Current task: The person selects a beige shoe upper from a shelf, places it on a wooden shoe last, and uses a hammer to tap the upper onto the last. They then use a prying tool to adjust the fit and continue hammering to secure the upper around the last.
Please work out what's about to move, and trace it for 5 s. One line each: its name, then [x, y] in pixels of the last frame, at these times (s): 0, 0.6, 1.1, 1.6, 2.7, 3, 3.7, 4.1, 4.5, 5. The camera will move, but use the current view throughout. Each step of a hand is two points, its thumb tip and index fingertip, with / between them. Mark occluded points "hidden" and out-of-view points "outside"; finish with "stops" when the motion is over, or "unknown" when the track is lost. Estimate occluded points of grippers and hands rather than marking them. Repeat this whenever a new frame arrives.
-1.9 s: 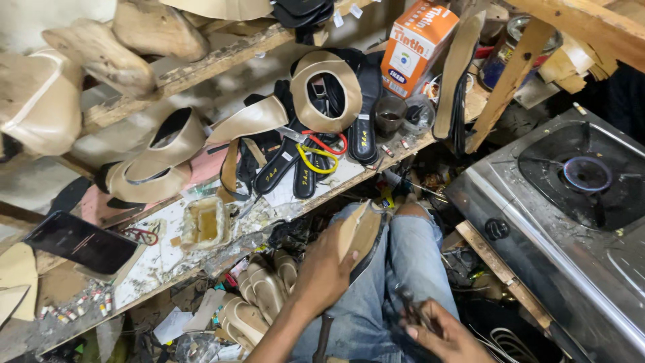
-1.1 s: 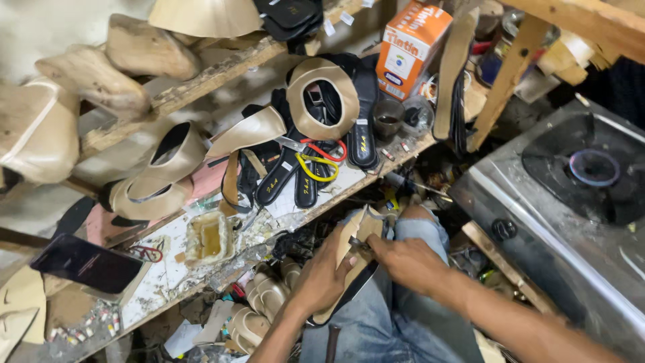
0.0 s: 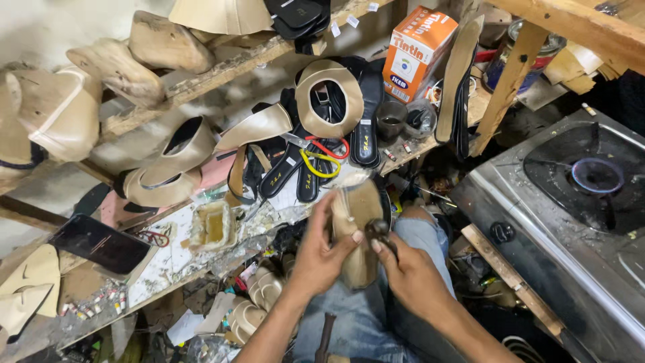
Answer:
beige shoe upper on wooden last: [357, 232] [360, 254] [361, 233] [353, 227] [380, 256] [374, 238] [367, 225] [384, 231] [379, 222] [383, 210]
metal lasting pincers: [381, 236] [346, 286] [352, 257] [337, 252] outside stops
left hand: [356, 239]/[334, 197] [337, 278]/[332, 253] [342, 264]/[338, 240] [330, 250]/[329, 225] [349, 289]/[351, 255] [332, 267]/[345, 232] [332, 246]/[351, 211] [349, 251]/[360, 213] [344, 248]/[353, 212] [350, 236]/[357, 199]
right hand: [377, 251]/[377, 245] [357, 296]/[365, 297] [360, 273]/[372, 274] [350, 258]/[351, 248] [432, 247]/[414, 225] [414, 216]/[403, 204] [388, 165]/[370, 173] [399, 166]/[382, 175] [403, 158]/[382, 176] [417, 156]/[396, 175]

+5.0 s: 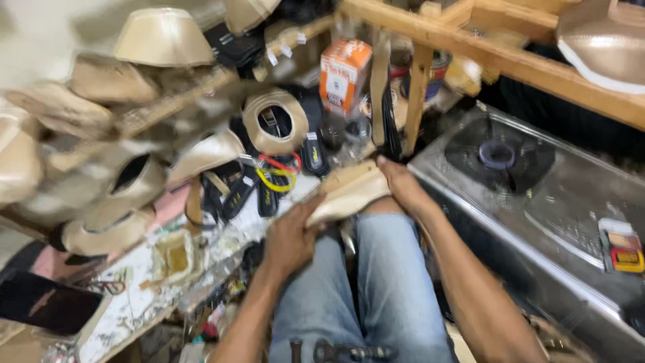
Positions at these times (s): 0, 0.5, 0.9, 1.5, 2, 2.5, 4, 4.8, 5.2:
beige shoe upper on wooden last: [350, 191] [334, 181] [353, 207] [513, 161] [508, 151] [376, 227] [392, 258] [381, 261] [392, 267]
metal lasting pincers: [349, 353] [349, 353] [349, 353] [349, 353] [349, 353] [349, 353] [422, 180] [396, 217] [414, 219]
left hand: [326, 219]/[327, 184] [305, 190]/[307, 177] [327, 193]/[342, 187] [371, 220]/[373, 210] [374, 219]/[376, 212] [356, 192]/[362, 177] [392, 211]/[402, 214] [383, 223]/[395, 220] [396, 232]/[398, 219]
right hand: [369, 140]/[355, 161] [362, 161]/[364, 151] [370, 245]/[384, 210] [536, 148]/[542, 147] [507, 146]/[535, 130] [408, 283]/[408, 256] [417, 224]/[424, 212] [406, 243]/[405, 233] [424, 251]/[422, 248]

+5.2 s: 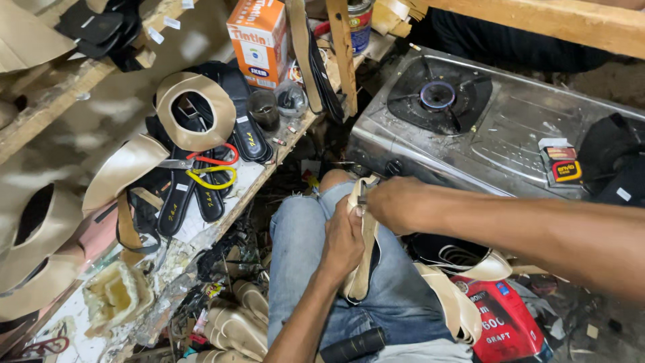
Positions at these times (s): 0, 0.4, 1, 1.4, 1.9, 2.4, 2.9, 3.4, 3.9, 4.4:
beige shoe upper on wooden last: [361, 242] [350, 243] [366, 240] [365, 241] [356, 245] [366, 250] [356, 250] [359, 254] [337, 228] [332, 222]
metal lasting pincers: [365, 201] [355, 210] [369, 196] [376, 202] [369, 202] [381, 207] [376, 210] [381, 213] hidden hidden
hammer with black-wrapped handle: [348, 347] [348, 347] [348, 347] [348, 347] [348, 347] [348, 347] [348, 347] [348, 347] [340, 338] [335, 332]
left hand: [356, 205]/[356, 190] [344, 196]/[360, 190] [358, 198]/[363, 189] [362, 193]/[370, 186] [357, 194]/[373, 186] [368, 204]/[364, 195] [367, 195]/[379, 195] [372, 198]/[386, 204] [312, 175]/[327, 174] [307, 171]/[321, 168]
right hand: [389, 217]/[387, 214] [370, 217]/[367, 203] [388, 213]/[384, 204] [396, 213]/[395, 203] [380, 217]/[380, 209] [395, 214]/[394, 206] [396, 226]/[395, 216] [402, 235]/[397, 224] [333, 333]/[338, 324] [350, 337]/[347, 317]

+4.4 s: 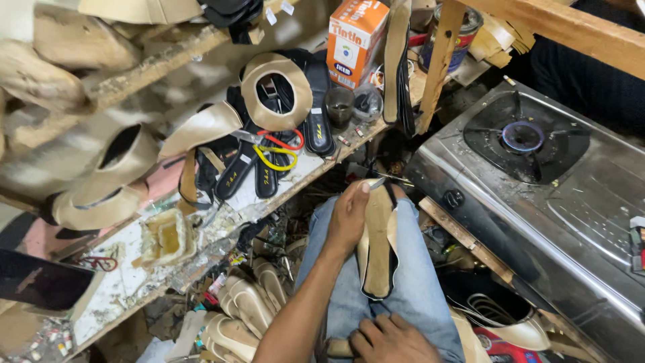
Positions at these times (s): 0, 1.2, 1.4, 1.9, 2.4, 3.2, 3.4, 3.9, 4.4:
beige shoe upper on wooden last: [377, 240] [387, 265] [387, 269] [384, 268] [330, 223] [334, 223] [340, 225] [366, 259] [386, 268]
hammer with black-wrapped handle: [348, 348] [423, 236] [417, 246] [419, 279] [431, 300] [378, 221] [388, 246] [387, 283] [385, 330]
left hand: [367, 183]/[380, 183] [362, 195]/[399, 189] [359, 199]/[394, 196] [373, 198]/[389, 201] [283, 197]/[297, 175] [298, 198]/[323, 182] [299, 200]/[320, 180] [425, 280]/[413, 242] [448, 303]/[439, 265]
right hand: [360, 357]/[362, 336] [412, 252]/[410, 243] [409, 264]/[416, 257] [405, 278]/[403, 260] [417, 285]/[388, 301] [385, 234]/[378, 244] [375, 257]/[366, 249] [433, 283]/[427, 272] [468, 292]/[463, 289]

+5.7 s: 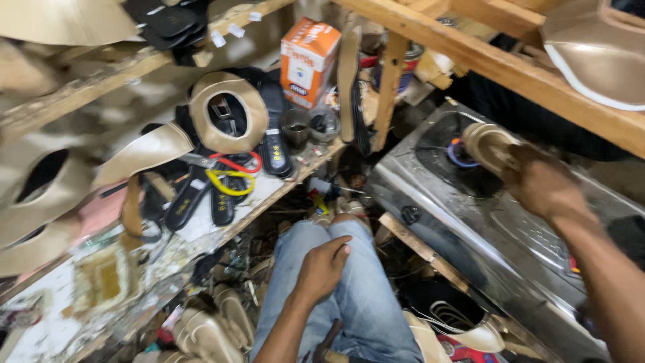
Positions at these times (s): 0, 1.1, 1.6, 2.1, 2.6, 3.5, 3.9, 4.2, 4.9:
beige shoe upper on wooden last: [494, 149] [299, 240] [302, 282] [314, 294] [328, 291] [318, 288] [315, 287] [306, 295] [310, 286]
metal lasting pincers: [330, 339] [330, 339] outside [416, 275] [349, 261] [325, 254] [327, 259] [322, 265] [326, 276]
hammer with black-wrapped handle: [348, 359] [326, 341] outside stops
left hand: [347, 248]/[349, 239] [271, 198]/[291, 200] [273, 242]/[288, 227] [300, 262]/[317, 243] [323, 266]/[333, 248] [314, 266]/[319, 244] [314, 271]/[320, 255] [309, 266]/[322, 255] [314, 281]/[317, 257]
right hand: [499, 167]/[504, 147] outside outside [381, 318]/[374, 294] [390, 294]/[381, 281] [336, 285]/[352, 282] [356, 290]/[352, 273] [341, 293]/[345, 287] [341, 299]/[341, 301]

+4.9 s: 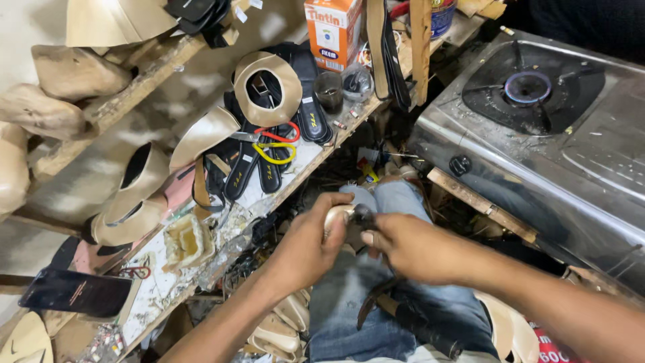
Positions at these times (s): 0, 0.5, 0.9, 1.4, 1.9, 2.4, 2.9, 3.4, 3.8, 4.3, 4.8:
beige shoe upper on wooden last: [341, 222] [331, 234] [335, 242] [336, 215] [329, 218] [332, 212] [329, 207] [342, 182] [386, 198] [387, 204] [387, 206]
metal lasting pincers: [364, 221] [359, 238] [363, 261] [351, 258] [345, 257] [343, 252] [256, 150] [243, 142] stops
hammer with black-wrapped handle: [408, 319] [408, 319] [408, 319] [408, 319] [408, 319] [408, 319] [408, 319] [375, 285] [430, 240] [450, 206] [419, 207]
left hand: [343, 216]/[347, 197] [340, 231]/[346, 211] [331, 255]/[334, 232] [331, 256]/[331, 234] [322, 252]/[316, 233] [317, 242]/[315, 224] [324, 232]/[321, 220] [350, 151]/[335, 130] [361, 143]/[372, 160] [352, 161]/[360, 170] [359, 167]/[366, 171]
right hand: [374, 236]/[376, 238] [366, 257]/[364, 262] [359, 275]/[354, 277] [348, 271]/[354, 282] [347, 271]/[348, 267] [340, 259]/[340, 254] [235, 158]/[243, 141] [389, 285]/[390, 276] [445, 265]/[443, 258] [454, 203]/[432, 213] [421, 213]/[407, 231]

